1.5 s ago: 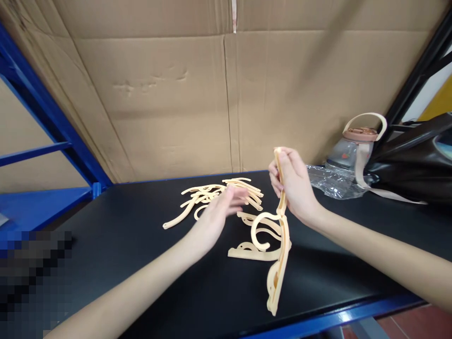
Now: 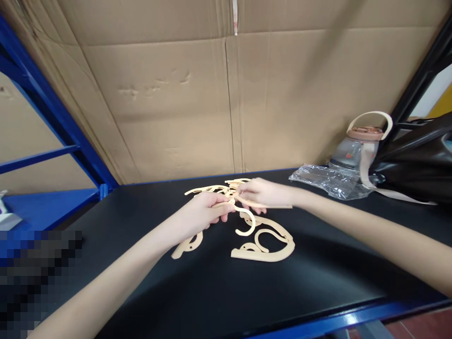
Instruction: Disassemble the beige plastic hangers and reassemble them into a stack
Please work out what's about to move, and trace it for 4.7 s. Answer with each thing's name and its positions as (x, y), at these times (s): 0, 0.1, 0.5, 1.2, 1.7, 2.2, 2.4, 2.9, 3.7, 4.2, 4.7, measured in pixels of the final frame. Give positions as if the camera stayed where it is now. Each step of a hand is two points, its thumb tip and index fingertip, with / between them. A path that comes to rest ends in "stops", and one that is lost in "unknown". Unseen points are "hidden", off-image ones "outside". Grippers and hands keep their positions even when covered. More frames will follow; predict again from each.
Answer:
beige folding plastic hanger: (230, 209) (219, 215) (218, 212) (246, 210) (213, 222) (224, 197) (218, 192) (229, 183) (244, 198) (208, 181) hidden
left hand: (239, 207)/(226, 220) (239, 202)/(227, 213) (232, 199)/(227, 200) (233, 209)/(235, 208) (229, 192)/(235, 202) (227, 183)/(225, 188) (222, 181)/(219, 186) (207, 176)/(201, 177) (225, 206)/(233, 209) (210, 182)/(213, 189) (228, 201)/(235, 194)
right hand: (241, 197)/(241, 206) (240, 177)/(236, 183) (232, 189)/(227, 192) (243, 204)/(246, 207) (248, 189)/(245, 187) (236, 201)/(238, 208) (250, 184)/(249, 188) (243, 199)/(244, 203) (244, 201)/(252, 214) (250, 190)/(253, 195) (249, 198)/(249, 197)

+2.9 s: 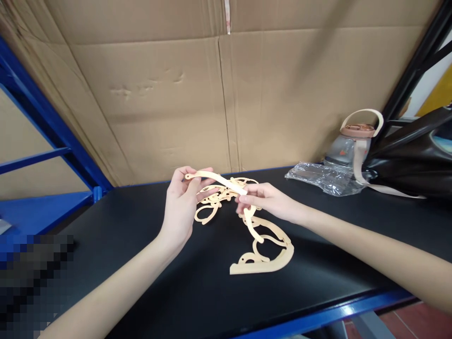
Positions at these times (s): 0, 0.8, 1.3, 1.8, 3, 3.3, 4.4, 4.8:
beige folding plastic hanger: (225, 183) (240, 197) (204, 181) hidden hidden hidden hidden hidden
beige folding plastic hanger: (268, 250) (268, 250) (268, 250) (268, 250) (276, 229) (263, 223) (272, 215) (282, 232)
left hand: (202, 176)/(196, 177) (222, 206)/(230, 209) (206, 182)/(209, 189) (224, 200)/(231, 193) (230, 205)/(238, 210) (245, 212)/(250, 220) (217, 189)/(216, 175) (269, 226)/(269, 211)
right hand: (239, 197)/(240, 202) (240, 200)/(248, 212) (246, 189)/(249, 193) (245, 197)/(245, 195) (259, 200)/(254, 203) (255, 208)/(251, 207) (261, 189)/(258, 196) (272, 173)/(267, 167)

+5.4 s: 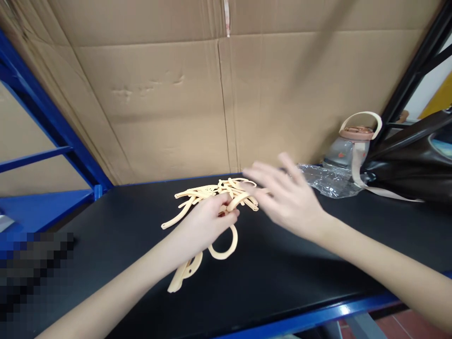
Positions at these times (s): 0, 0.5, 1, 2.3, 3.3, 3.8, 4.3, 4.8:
beige folding plastic hanger: (215, 231) (222, 235) (219, 236) (207, 215) (232, 202) (241, 189) (237, 187) (240, 202)
left hand: (240, 212)/(233, 218) (233, 223)/(226, 228) (232, 209)/(238, 209) (219, 187)/(224, 192) (228, 191)/(232, 187) (231, 189)/(228, 190) (216, 187)/(216, 183) (231, 204)/(225, 212)
right hand: (261, 192)/(245, 183) (254, 212)/(244, 214) (241, 177)/(235, 175) (246, 181)/(244, 173) (228, 225)/(232, 230) (250, 191)/(253, 191) (249, 192)/(252, 201) (242, 203)/(252, 217)

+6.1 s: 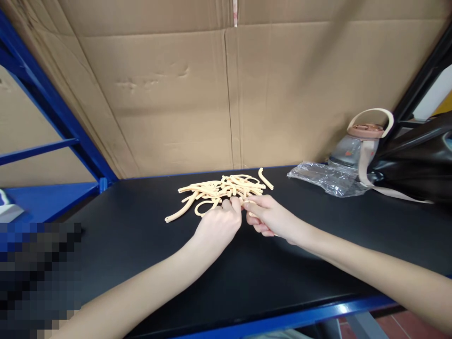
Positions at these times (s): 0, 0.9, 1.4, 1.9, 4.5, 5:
pile of beige hanger parts: (219, 190) (219, 190) (226, 191) (225, 192) (240, 182) (240, 182)
left hand: (224, 209)/(229, 213) (215, 178)/(220, 184) (198, 183)/(191, 165) (219, 179)/(211, 167) unknown
right hand: (242, 203)/(249, 213) (249, 191)/(252, 202) (260, 191)/(257, 174) (232, 184)/(229, 178) (284, 200)/(276, 200) (282, 192)/(275, 193)

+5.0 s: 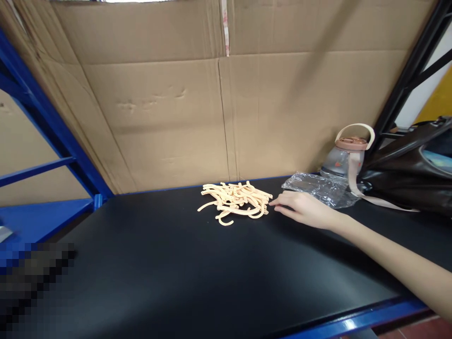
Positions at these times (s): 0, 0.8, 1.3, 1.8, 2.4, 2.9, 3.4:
right hand: (278, 207)/(270, 207) (259, 220)/(253, 215) (263, 221)/(256, 219) (263, 226)/(256, 222) (263, 227)/(257, 223) (263, 228)/(257, 223) (257, 238)/(244, 226)

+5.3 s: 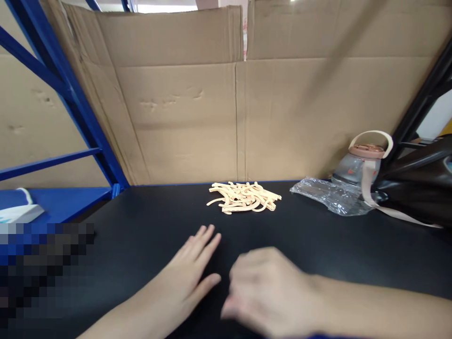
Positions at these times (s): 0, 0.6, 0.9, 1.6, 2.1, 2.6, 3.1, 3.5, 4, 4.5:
left hand: (213, 276)/(221, 236) (258, 249)/(257, 222) (257, 249)/(258, 222) (255, 244)/(257, 222) (247, 240)/(258, 222) (246, 243)/(256, 222) (246, 243)/(258, 222) (246, 244)/(257, 222) (247, 242)/(256, 223) (255, 244)/(256, 223)
right hand: (242, 267)/(236, 270) (268, 240)/(257, 220) (269, 239)/(257, 220) (269, 239)/(257, 220) (269, 239)/(257, 220) (269, 239)/(257, 220) (269, 242)/(256, 221) (269, 242)/(256, 222) (268, 191)/(264, 189) (257, 186)/(261, 188)

